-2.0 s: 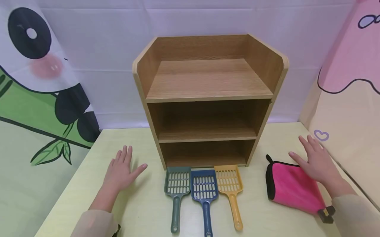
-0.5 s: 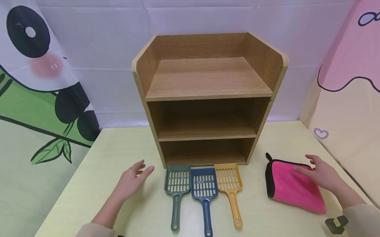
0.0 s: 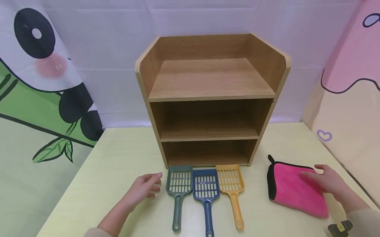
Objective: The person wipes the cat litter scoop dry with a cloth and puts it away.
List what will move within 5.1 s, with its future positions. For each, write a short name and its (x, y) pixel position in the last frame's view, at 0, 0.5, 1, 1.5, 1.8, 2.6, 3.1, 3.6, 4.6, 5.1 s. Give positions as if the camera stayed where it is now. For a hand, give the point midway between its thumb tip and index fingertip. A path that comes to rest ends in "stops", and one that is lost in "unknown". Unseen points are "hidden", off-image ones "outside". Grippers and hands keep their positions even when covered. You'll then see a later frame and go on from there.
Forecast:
green litter scoop: (179, 190) (179, 190) (179, 191) (178, 190) (176, 192) (167, 189) (174, 178) (192, 173) (212, 171) (213, 167)
pink cloth with black trim: (296, 188) (296, 188) (291, 182) (287, 178) (286, 176) (281, 172) (281, 170) (269, 168) (239, 170) (238, 171)
left hand: (155, 174) (164, 193) (171, 195) (171, 200) (168, 203) (154, 199) (158, 188) (173, 181) (196, 177) (197, 172)
right hand: (303, 168) (295, 175) (291, 165) (289, 161) (288, 158) (282, 154) (280, 151) (269, 149) (230, 162) (231, 155)

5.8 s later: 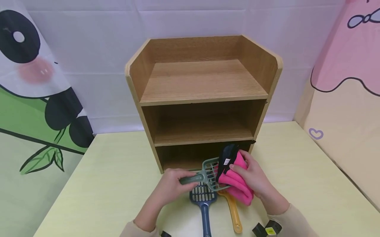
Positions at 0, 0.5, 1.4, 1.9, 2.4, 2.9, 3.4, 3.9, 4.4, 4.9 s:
green litter scoop: (208, 176) (211, 182) (213, 191) (214, 196) (215, 188) (213, 184) (215, 191) (215, 191) (212, 184) (214, 188)
pink cloth with black trim: (235, 174) (236, 176) (228, 183) (224, 185) (231, 179) (235, 177) (230, 183) (228, 182) (235, 175) (231, 180)
left hand: (192, 179) (193, 183) (196, 187) (199, 189) (197, 185) (195, 183) (199, 187) (198, 187) (194, 183) (198, 186)
right hand: (229, 157) (223, 163) (213, 176) (210, 177) (220, 171) (223, 170) (215, 175) (215, 173) (223, 169) (218, 173)

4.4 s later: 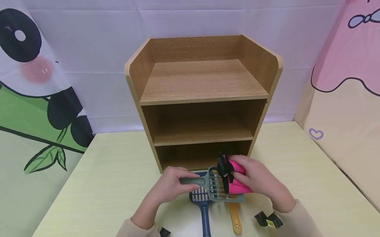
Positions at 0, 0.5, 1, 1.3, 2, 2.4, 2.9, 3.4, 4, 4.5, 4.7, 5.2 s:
green litter scoop: (212, 184) (214, 188) (213, 184) (212, 181) (209, 168) (205, 161) (214, 165) (217, 165) (212, 162) (216, 167) stops
pink cloth with black trim: (235, 175) (231, 180) (234, 175) (237, 173) (236, 170) (237, 167) (235, 164) (235, 166) (241, 161) (236, 162) (236, 163) (236, 166)
left hand: (194, 182) (198, 186) (196, 183) (193, 180) (190, 171) (188, 167) (200, 172) (206, 177) (200, 172) (205, 176) stops
right hand: (223, 169) (218, 172) (221, 169) (224, 163) (231, 150) (235, 148) (236, 152) (226, 164) (241, 160) (235, 157) (232, 159) (230, 163)

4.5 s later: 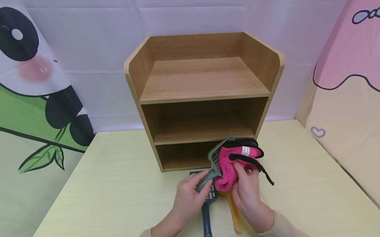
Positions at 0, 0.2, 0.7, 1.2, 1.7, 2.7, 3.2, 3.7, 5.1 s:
green litter scoop: (216, 166) (216, 166) (216, 168) (215, 167) (217, 168) (217, 167) (212, 169) stops
pink cloth with black trim: (237, 161) (237, 162) (236, 165) (249, 155) (243, 158) (242, 159) (242, 156) (236, 164) (234, 163)
left hand: (205, 175) (207, 176) (206, 177) (201, 176) (205, 176) (206, 177) (196, 176) (191, 178) (191, 175)
right hand: (235, 157) (232, 158) (230, 162) (241, 154) (233, 159) (234, 159) (236, 153) (226, 154) (227, 159)

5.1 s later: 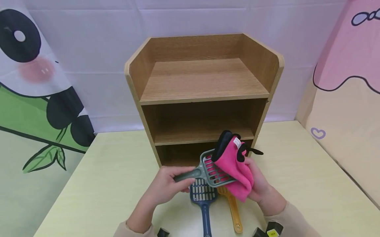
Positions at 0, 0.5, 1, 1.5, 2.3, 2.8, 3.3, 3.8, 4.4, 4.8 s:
green litter scoop: (209, 170) (208, 171) (203, 163) (191, 155) (172, 118) (160, 95) (160, 91) (162, 92) (163, 83) (163, 79)
pink cloth with black trim: (234, 164) (232, 161) (249, 152) (254, 153) (258, 155) (257, 156) (256, 156) stops
left hand: (191, 175) (190, 175) (183, 173) (169, 167) (146, 132) (137, 107) (151, 107) (156, 117) (161, 103) (160, 96)
right hand: (227, 159) (228, 155) (244, 148) (250, 152) (254, 155) (252, 156) stops

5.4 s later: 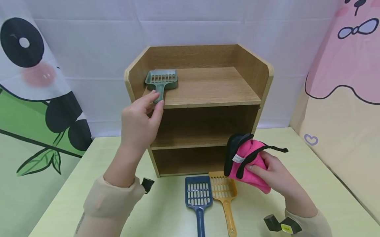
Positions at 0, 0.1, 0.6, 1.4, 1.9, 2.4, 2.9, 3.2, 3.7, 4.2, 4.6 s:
left hand: (157, 98) (156, 97) (160, 94) (153, 130) (163, 144) (168, 157) (172, 172) (175, 182) (180, 199) (189, 209) (194, 211)

